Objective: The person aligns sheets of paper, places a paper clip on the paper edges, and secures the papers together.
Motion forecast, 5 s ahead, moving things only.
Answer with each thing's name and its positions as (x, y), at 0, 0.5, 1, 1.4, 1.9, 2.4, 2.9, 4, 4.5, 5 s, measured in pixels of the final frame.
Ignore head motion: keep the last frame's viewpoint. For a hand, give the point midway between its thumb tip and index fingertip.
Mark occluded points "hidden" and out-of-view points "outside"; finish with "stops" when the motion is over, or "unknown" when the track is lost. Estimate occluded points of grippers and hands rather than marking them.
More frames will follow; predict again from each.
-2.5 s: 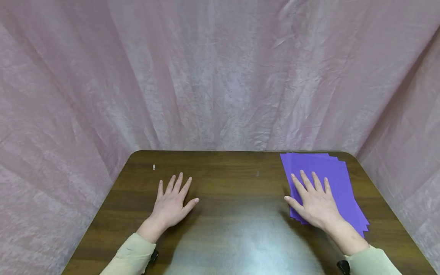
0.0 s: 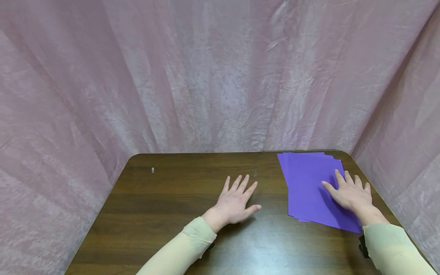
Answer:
stack of purple paper sheets: (319, 188) (319, 188) (319, 188) (318, 189) (314, 191) (307, 193) (305, 197) (254, 202) (234, 203) (234, 203)
right hand: (326, 175) (329, 175) (327, 176) (325, 180) (320, 182) (311, 181) (307, 188) (259, 197) (240, 197) (255, 184)

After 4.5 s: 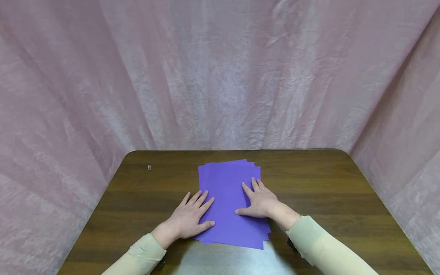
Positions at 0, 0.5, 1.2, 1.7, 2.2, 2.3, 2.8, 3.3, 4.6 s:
stack of purple paper sheets: (232, 202) (232, 202) (232, 201) (232, 201) (232, 201) (232, 201) (232, 201) (232, 200) (236, 188)
left hand: (212, 209) (213, 207) (195, 184) (194, 189) (195, 188) unknown
right hand: (237, 196) (253, 183) (269, 186) (267, 191) (267, 192) (267, 192) (271, 194) (263, 198) (259, 189)

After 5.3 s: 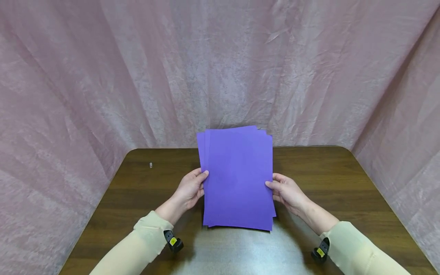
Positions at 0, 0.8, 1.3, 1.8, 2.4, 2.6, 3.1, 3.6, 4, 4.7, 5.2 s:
stack of purple paper sheets: (238, 179) (238, 172) (240, 164) (242, 151) (244, 146) (245, 148) (245, 150) stops
left hand: (209, 171) (209, 165) (209, 159) (209, 150) (211, 146) (212, 147) (213, 150) stops
right hand: (261, 180) (264, 163) (266, 155) (270, 147) (272, 143) (272, 145) (272, 146) stops

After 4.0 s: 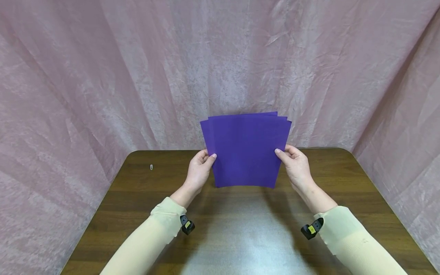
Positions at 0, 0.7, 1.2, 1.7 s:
right hand: (273, 149) (274, 149) (274, 150) (269, 158)

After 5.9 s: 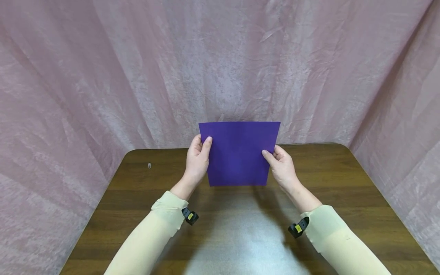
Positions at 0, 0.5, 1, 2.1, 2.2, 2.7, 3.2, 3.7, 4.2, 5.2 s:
stack of purple paper sheets: (239, 155) (238, 155) (238, 152) (241, 156) (241, 158) (242, 164) (240, 167) (240, 174) stops
left hand: (210, 136) (212, 161) (212, 160) (215, 162) (215, 163) (214, 163) (215, 164) (216, 170) stops
right hand: (259, 149) (259, 149) (258, 153) (261, 155) (262, 156) (260, 162) (259, 165) (256, 169) stops

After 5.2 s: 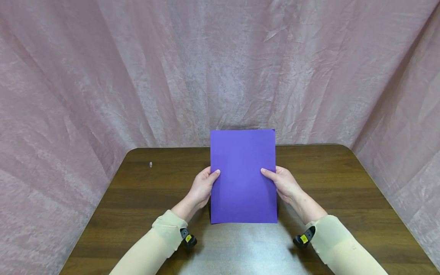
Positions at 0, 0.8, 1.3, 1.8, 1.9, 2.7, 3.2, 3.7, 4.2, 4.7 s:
stack of purple paper sheets: (243, 175) (244, 176) (244, 176) (246, 176) (247, 176) (249, 176) (250, 176) stops
left hand: (220, 170) (220, 171) (220, 170) (210, 161) (209, 162) (189, 167) (171, 168) (156, 170) (159, 170) (162, 168)

